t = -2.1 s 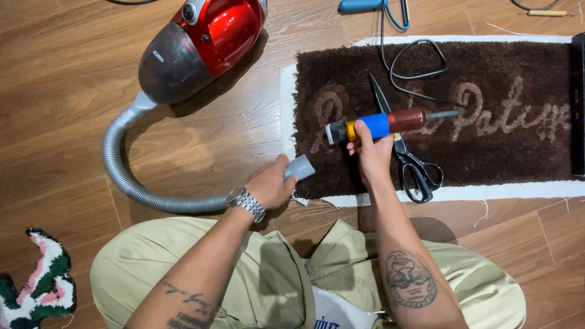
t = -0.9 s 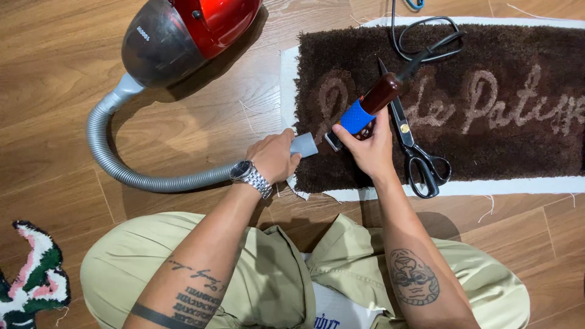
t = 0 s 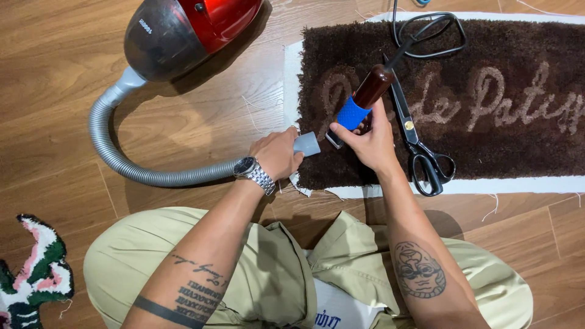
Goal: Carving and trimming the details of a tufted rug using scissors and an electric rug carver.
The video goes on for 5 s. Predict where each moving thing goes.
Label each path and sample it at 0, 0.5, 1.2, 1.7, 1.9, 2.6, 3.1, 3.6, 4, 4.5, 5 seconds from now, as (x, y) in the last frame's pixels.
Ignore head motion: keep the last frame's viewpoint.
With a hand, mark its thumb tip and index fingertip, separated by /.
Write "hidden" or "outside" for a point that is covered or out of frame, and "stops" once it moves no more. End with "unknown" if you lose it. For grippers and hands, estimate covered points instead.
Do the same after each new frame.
electric rug carver with blue grip: (358, 106) (355, 103) (353, 109) (363, 118) (363, 123) (386, 119) (372, 119) (368, 116) (373, 113) (366, 114) (362, 111)
right hand: (335, 128)/(364, 91) (331, 124)/(352, 91) (329, 128)/(352, 98) (334, 130)/(368, 102) (331, 133)/(366, 109) (357, 127)/(389, 111) (342, 130)/(367, 107) (340, 128)/(365, 104) (347, 127)/(369, 101) (340, 130)/(361, 104) (337, 132)/(353, 99)

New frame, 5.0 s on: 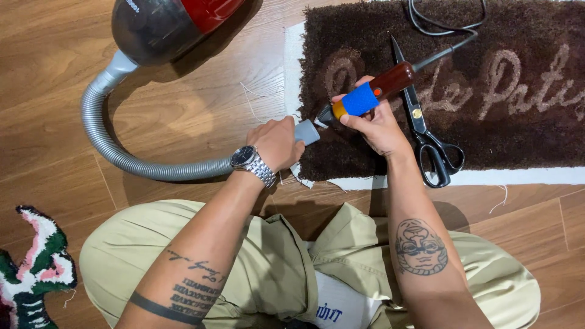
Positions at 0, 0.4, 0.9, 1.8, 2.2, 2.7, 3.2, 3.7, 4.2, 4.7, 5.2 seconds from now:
electric rug carver with blue grip: (367, 95) (368, 95) (364, 96) (364, 106) (368, 110) (363, 116) (360, 117) (392, 111) (378, 106) (369, 103) (377, 99)
left hand: (297, 143)/(286, 136) (296, 143)/(285, 136) (295, 146)/(283, 138) (294, 147)/(282, 139) (294, 148)/(282, 141) (294, 148)/(282, 140) (294, 147)/(281, 139) (300, 135)/(290, 124) (298, 145)/(288, 131) stops
right hand: (340, 118)/(357, 82) (342, 117)/(359, 83) (338, 118)/(355, 84) (336, 124)/(360, 96) (338, 122)/(365, 97) (331, 126)/(361, 104) (328, 126)/(360, 104) (362, 112)/(396, 102) (342, 113)/(380, 96) (339, 110)/(369, 96) (341, 109)/(377, 89)

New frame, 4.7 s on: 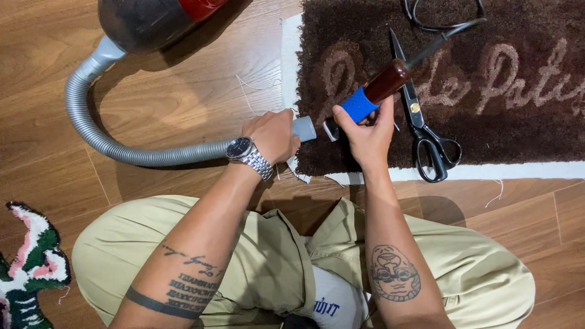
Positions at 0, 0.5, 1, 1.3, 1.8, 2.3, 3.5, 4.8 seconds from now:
electric rug carver with blue grip: (367, 99) (375, 94) (367, 96) (365, 93) (366, 95) (360, 97) (362, 124) (363, 130)
right hand: (337, 106)/(367, 91) (339, 104)/(375, 84) (335, 107)/(368, 88) (336, 107)/(364, 82) (337, 106)/(368, 81) (331, 108)/(358, 84) (331, 125)/(369, 115) (327, 131)/(366, 123)

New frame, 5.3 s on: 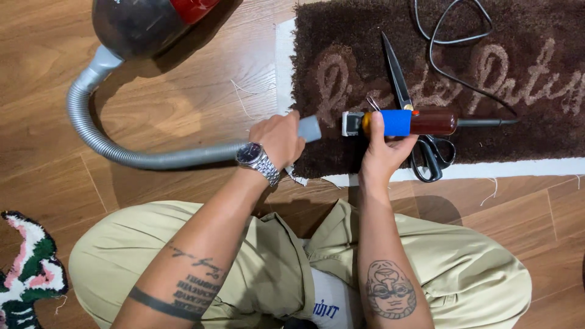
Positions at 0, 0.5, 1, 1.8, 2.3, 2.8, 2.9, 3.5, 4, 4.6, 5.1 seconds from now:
electric rug carver with blue grip: (399, 123) (399, 119) (388, 125) (374, 130) (379, 135) (373, 140) (371, 139) (371, 141) (371, 143) (367, 141) (366, 142)
right hand: (375, 116)/(411, 114) (372, 115)/(412, 108) (356, 124)/(393, 115) (345, 124)/(381, 121) (346, 127)/(386, 126) (341, 127)/(377, 130) (338, 126)/(375, 128) (340, 123)/(378, 130) (342, 122)/(379, 131) (340, 121)/(376, 130) (337, 122)/(374, 131)

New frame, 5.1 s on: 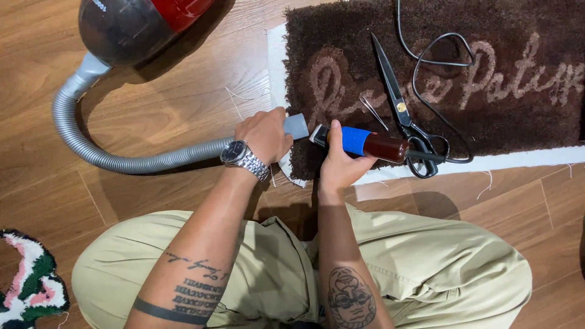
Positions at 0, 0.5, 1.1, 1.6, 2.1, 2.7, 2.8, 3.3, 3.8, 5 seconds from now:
electric rug carver with blue grip: (359, 143) (378, 151) (371, 152) (366, 150) (361, 147) (359, 147) (359, 145) (361, 147) (359, 143) (361, 138)
grey ribbed vacuum hose: (111, 163) (112, 159) (123, 170) (123, 169) (121, 168) stops
right hand: (330, 124)/(367, 132) (354, 132)/(386, 142) (347, 136)/(369, 141) (342, 137)/(364, 142) (336, 134)/(360, 140) (335, 129)/(359, 137) (333, 129)/(354, 138) (334, 129)/(353, 139) (330, 124)/(346, 137) (338, 122)/(365, 129)

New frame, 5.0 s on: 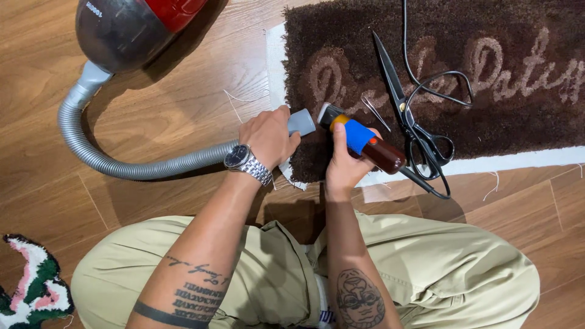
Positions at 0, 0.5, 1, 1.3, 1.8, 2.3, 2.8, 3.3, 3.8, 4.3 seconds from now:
electric rug carver with blue grip: (361, 138) (384, 151) (376, 146) (368, 143) (364, 145) (364, 150) (361, 148) (361, 146) (360, 146) (359, 142)
right hand: (337, 122)/(365, 129) (370, 134)/(383, 138) (345, 141)/(377, 138) (339, 137)/(370, 137) (335, 140)/(370, 140) (334, 143)/(371, 145) (333, 141)/(367, 142) (333, 139)/(368, 141) (332, 140)/(365, 138) (331, 136)/(360, 135)

